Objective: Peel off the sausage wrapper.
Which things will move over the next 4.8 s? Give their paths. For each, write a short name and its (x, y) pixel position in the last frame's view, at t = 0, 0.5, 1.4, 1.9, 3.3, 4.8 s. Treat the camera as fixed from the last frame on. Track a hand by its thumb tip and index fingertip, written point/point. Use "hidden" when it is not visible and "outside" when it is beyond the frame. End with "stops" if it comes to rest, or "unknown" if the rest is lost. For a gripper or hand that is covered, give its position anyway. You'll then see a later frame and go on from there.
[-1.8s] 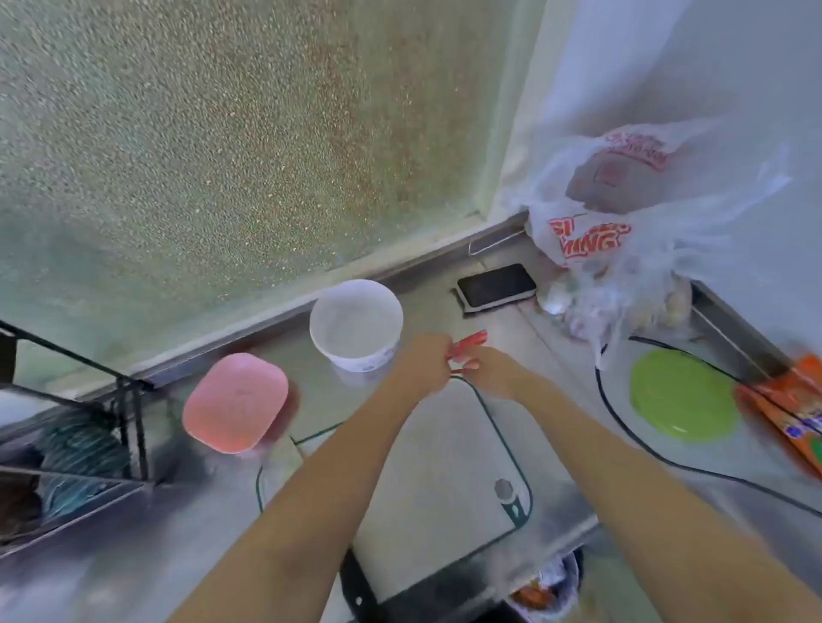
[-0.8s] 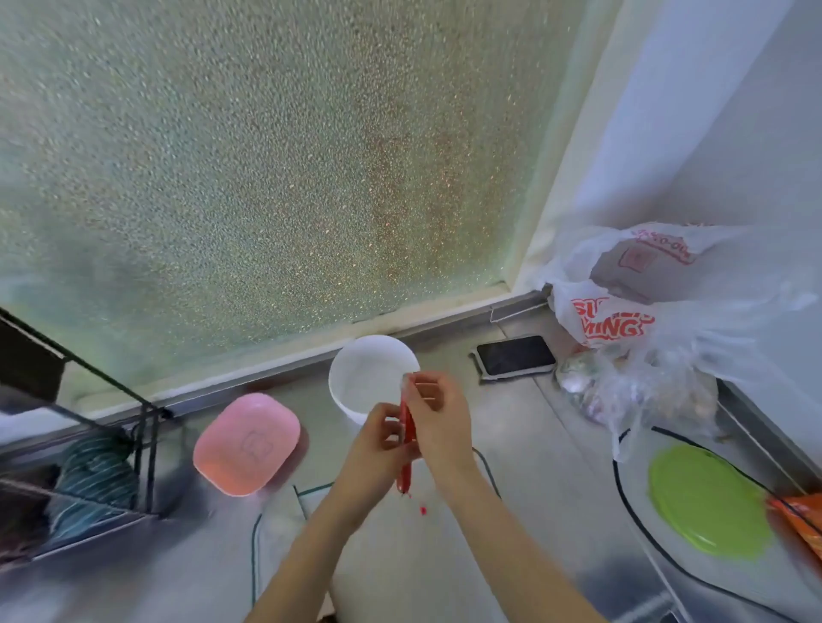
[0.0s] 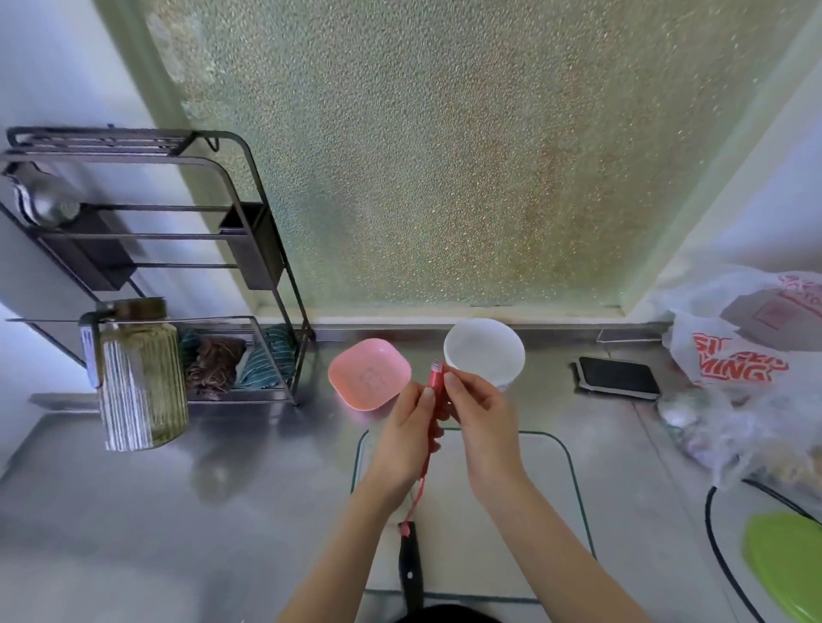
right hand: (443, 377)/(433, 371) (452, 369)/(444, 365) (449, 361)/(443, 366) (443, 356)/(440, 365) (452, 363)/(437, 355) (448, 355)/(443, 389)

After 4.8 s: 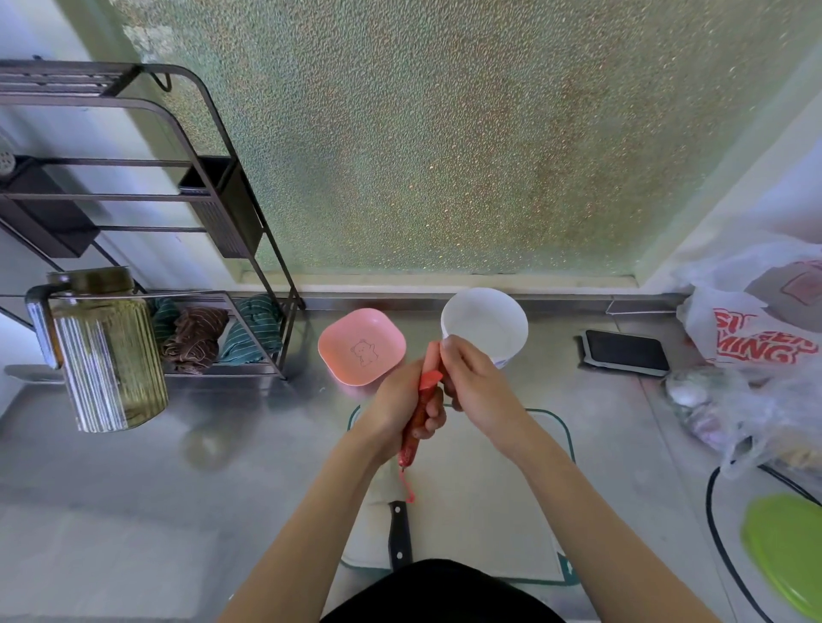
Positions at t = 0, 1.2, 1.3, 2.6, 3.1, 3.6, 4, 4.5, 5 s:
pink sausage: (421, 401) (403, 410) (402, 410) (403, 405) (405, 397) (402, 403) (404, 406) (416, 393) (424, 382)
red sausage wrapper: (419, 411) (400, 414) (400, 414) (403, 407) (405, 400) (402, 405) (403, 408) (415, 396) (423, 398)
left hand: (435, 364)/(446, 392) (433, 367)/(417, 406) (433, 368)/(417, 406) (435, 371)/(428, 402) (434, 368)/(427, 397) (453, 374)/(440, 406) (446, 381)/(435, 411) (435, 363)/(434, 384) (429, 341)/(433, 368)
right hand: (443, 338)/(436, 375) (439, 380)/(441, 363) (437, 381)/(443, 363) (431, 370)/(438, 365) (429, 362)/(442, 361) (426, 375)/(439, 364) (429, 381)/(442, 374) (444, 358)/(451, 360) (447, 373)/(450, 381)

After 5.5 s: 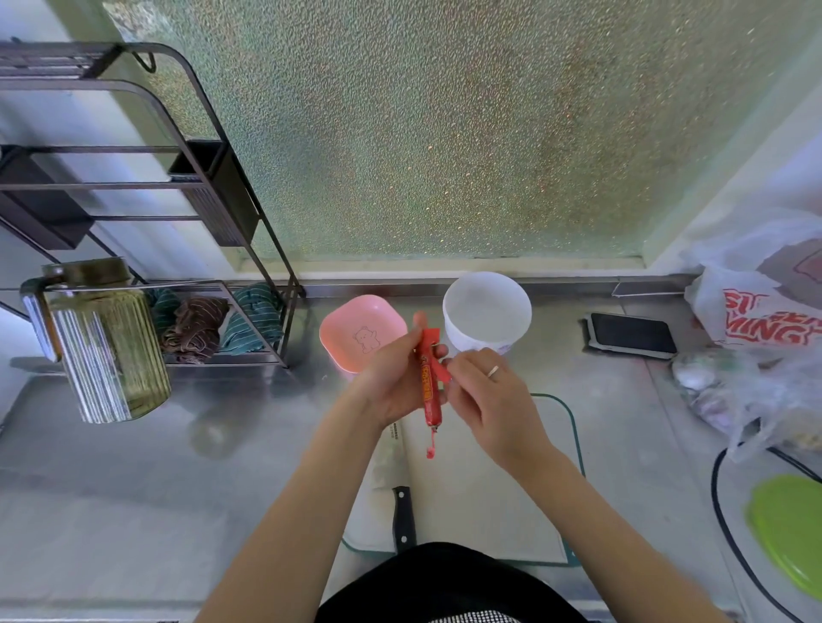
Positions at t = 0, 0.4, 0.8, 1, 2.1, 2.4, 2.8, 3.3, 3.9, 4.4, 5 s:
pink sausage: (426, 370) (407, 354) (442, 366) (437, 367) (442, 357) (438, 358) (412, 332) (381, 332) (368, 345) (375, 355) (410, 353)
red sausage wrapper: (430, 380) (414, 369) (441, 382) (439, 384) (444, 375) (441, 377) (446, 364) (453, 380) (468, 397) (483, 395) (483, 439)
left hand: (426, 314)/(439, 341) (395, 300)/(416, 311) (452, 330)/(449, 335) (444, 327)/(444, 337) (450, 326)/(460, 335) (438, 329)/(454, 334) (399, 305)/(414, 311) (357, 306)/(372, 306) (339, 321)/(350, 323) (344, 333)/(358, 328) (384, 321)/(400, 320)
right hand: (453, 372)/(450, 379) (451, 418)/(445, 426) (445, 324)/(455, 346) (447, 332)/(447, 362) (448, 329)/(455, 350) (447, 334)/(432, 352) (457, 356)/(470, 388) (475, 380)/(501, 406) (497, 403)/(520, 432) (516, 396)/(541, 419) (475, 374)/(462, 366)

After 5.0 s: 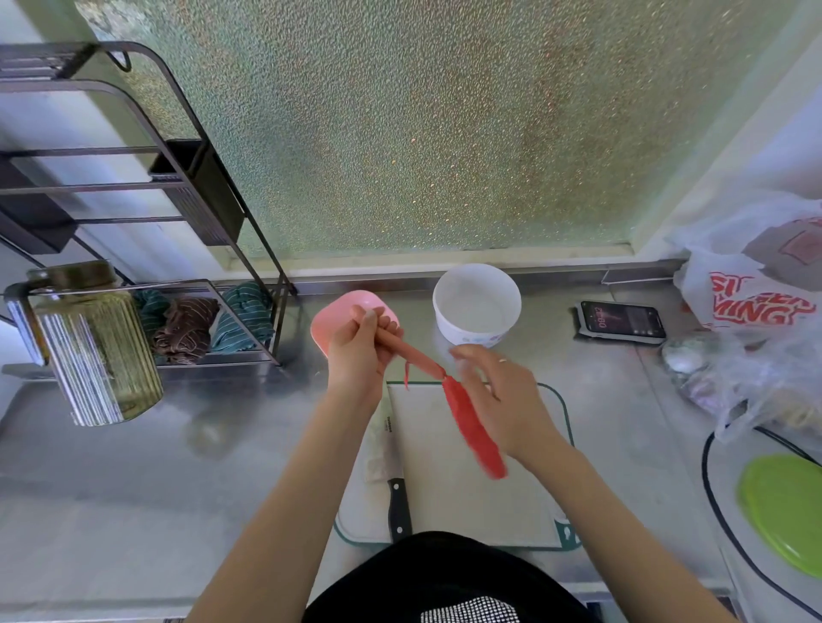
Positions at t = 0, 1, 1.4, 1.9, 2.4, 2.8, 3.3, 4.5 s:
pink sausage: (398, 346) (450, 350) (447, 349) (447, 364) (415, 349) (483, 380) (636, 499) (618, 521)
red sausage wrapper: (473, 428) (489, 403) (487, 410) (488, 395) (473, 360) (519, 388) (614, 530) (550, 621)
left hand: (372, 315)/(388, 313) (448, 322)/(480, 340) (444, 326)/(458, 354) (447, 327)/(478, 334) (403, 314)/(426, 333) (492, 355)/(502, 373) (654, 496)/(662, 506) (640, 525)/(632, 522)
right hand: (462, 364)/(450, 357) (486, 327)/(486, 368) (476, 333)/(461, 362) (472, 338)/(455, 356) (490, 356)/(474, 374) (517, 391)/(503, 385) (666, 544)/(670, 538) outside

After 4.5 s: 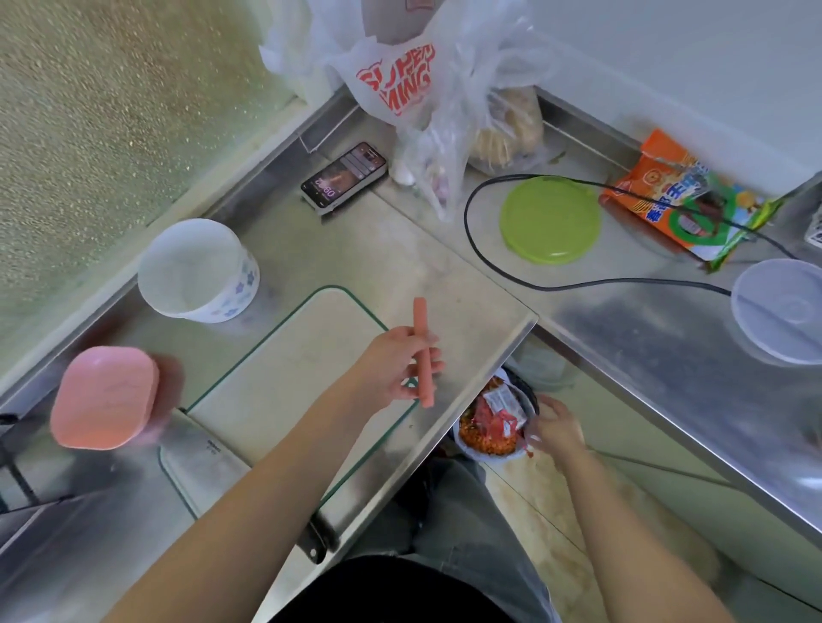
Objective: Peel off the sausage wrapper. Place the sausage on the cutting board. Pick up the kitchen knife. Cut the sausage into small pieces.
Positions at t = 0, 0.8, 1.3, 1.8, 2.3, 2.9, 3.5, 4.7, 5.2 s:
pink sausage: (423, 352) (280, 345) (268, 403) (276, 400) (275, 398) (275, 398) (275, 398) (299, 378) (305, 376)
black-handled kitchen knife: (231, 478) (231, 478) (231, 478) (231, 478) (221, 493) (223, 498) (203, 490) (289, 369) (293, 377)
left hand: (438, 340)/(438, 340) (289, 335)/(297, 330) (246, 419)/(244, 419) (247, 430)/(209, 436) (216, 499)/(210, 508) (250, 512)/(269, 510) (215, 538)/(242, 520) (299, 400)/(292, 386) (304, 412)/(306, 373)
right hand: (536, 428)/(536, 400) (313, 369)/(305, 351) (297, 375)/(282, 381) (297, 386)/(284, 380) (249, 538)/(268, 494) (243, 519)/(268, 509) (228, 481)/(239, 489) (317, 381)/(329, 375) (320, 394)/(326, 383)

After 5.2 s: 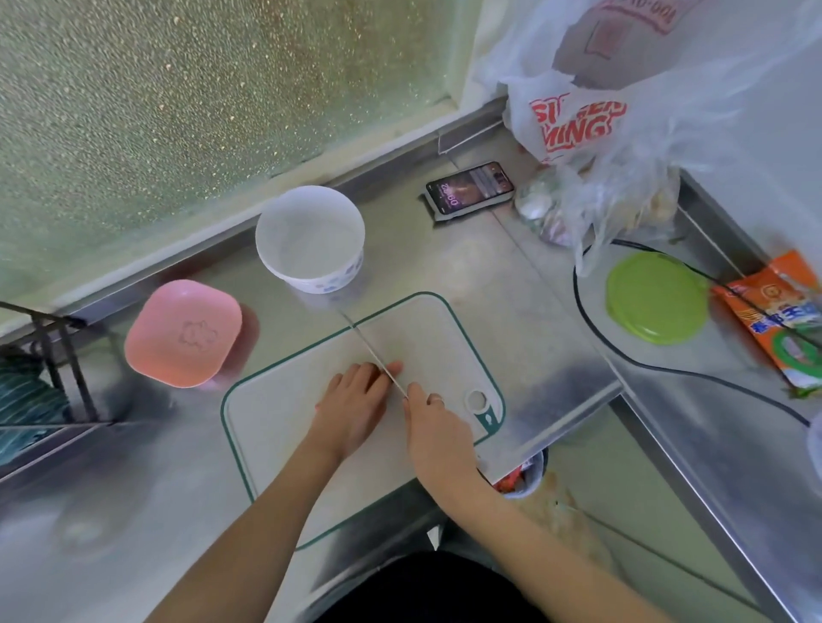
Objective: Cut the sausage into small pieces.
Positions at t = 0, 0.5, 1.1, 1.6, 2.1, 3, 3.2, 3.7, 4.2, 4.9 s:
pink sausage: (384, 374) (384, 374) (371, 374) (361, 382) (363, 383) (348, 391) (348, 391) (344, 394) (335, 397) (322, 405)
black-handled kitchen knife: (393, 379) (396, 372) (390, 371) (374, 385) (380, 377) (366, 398) (364, 397) (369, 384) (353, 405) (344, 395)
left hand: (375, 409)/(388, 371) (371, 403)/(388, 368) (356, 402)/(358, 387) (359, 399)/(365, 370) (358, 402)/(359, 383) (341, 409)/(349, 381) (341, 419)/(354, 379) (334, 416)/(342, 397) (326, 433)/(328, 406) (313, 427)/(321, 413)
right hand: (406, 400)/(409, 389) (407, 392)/(411, 385) (401, 385)/(408, 385) (391, 407)/(400, 401) (395, 388)/(400, 386) (382, 411)/(389, 402) (390, 431)/(397, 420) (388, 394)/(391, 387) (372, 418)/(380, 415) (361, 398)/(367, 395)

